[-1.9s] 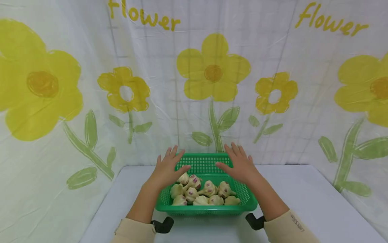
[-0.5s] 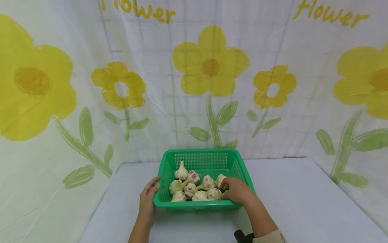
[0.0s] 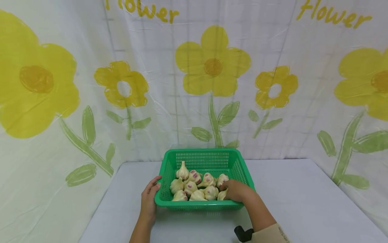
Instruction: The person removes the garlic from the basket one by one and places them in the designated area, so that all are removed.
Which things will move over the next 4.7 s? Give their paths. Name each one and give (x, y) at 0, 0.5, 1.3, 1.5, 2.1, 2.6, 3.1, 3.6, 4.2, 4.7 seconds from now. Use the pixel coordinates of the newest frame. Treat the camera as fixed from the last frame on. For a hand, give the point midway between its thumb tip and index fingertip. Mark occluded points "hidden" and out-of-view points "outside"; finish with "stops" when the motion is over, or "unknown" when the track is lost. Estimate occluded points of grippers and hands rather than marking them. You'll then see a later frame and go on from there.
garlic bulb with purple marks: (223, 195) (220, 191) (222, 185) (223, 181) (227, 172) (230, 169) (235, 168) (254, 163) (271, 167) (271, 175)
right hand: (219, 196) (215, 192) (215, 184) (217, 179) (225, 170) (227, 168) (233, 167) (253, 161) (271, 166) (271, 175)

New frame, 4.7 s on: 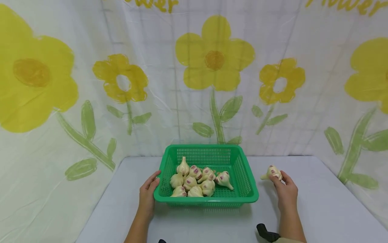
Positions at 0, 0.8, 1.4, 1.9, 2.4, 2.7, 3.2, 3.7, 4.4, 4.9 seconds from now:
garlic bulb with purple marks: (273, 173) (268, 177) stops
right hand: (273, 173) (269, 176) (270, 175) (270, 176) (270, 175) (270, 175) (269, 175) (273, 171) (266, 157) (237, 160)

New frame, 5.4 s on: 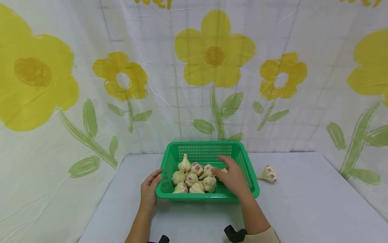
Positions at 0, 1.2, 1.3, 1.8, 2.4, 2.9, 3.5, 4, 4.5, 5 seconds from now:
garlic bulb with purple marks: (209, 184) (206, 187) (206, 187) (206, 187) (205, 185) (205, 185) (204, 181) (203, 179) (205, 173) (209, 166)
right hand: (211, 162) (199, 190) (199, 190) (200, 190) (199, 187) (199, 185) (198, 179) (198, 177) (200, 172) (206, 166)

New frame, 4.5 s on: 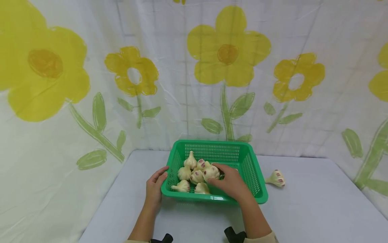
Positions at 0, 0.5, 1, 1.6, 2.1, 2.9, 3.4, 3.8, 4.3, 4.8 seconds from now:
garlic bulb with purple marks: (211, 173) (216, 167) (238, 160) (280, 157) (293, 163) (297, 178) (294, 181) (293, 181) stops
right hand: (207, 172) (213, 166) (235, 161) (278, 156) (292, 162) (297, 175) stops

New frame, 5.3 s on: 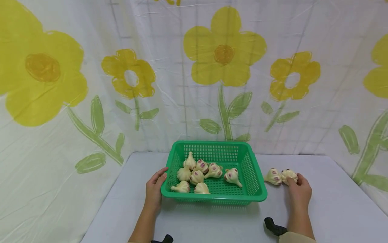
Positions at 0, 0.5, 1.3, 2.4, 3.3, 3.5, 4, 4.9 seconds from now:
right hand: (294, 175) (293, 174) (297, 170) (267, 150) (227, 165) (226, 169) (223, 177) (227, 181)

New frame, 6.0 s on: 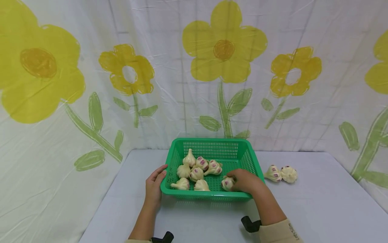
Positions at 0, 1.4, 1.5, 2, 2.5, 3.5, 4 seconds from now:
garlic bulb with purple marks: (229, 184) (227, 170) (227, 169) (228, 167) (229, 165) (233, 164) (236, 159)
right hand: (226, 184) (224, 169) (225, 168) (225, 166) (227, 165) (229, 163) (233, 158)

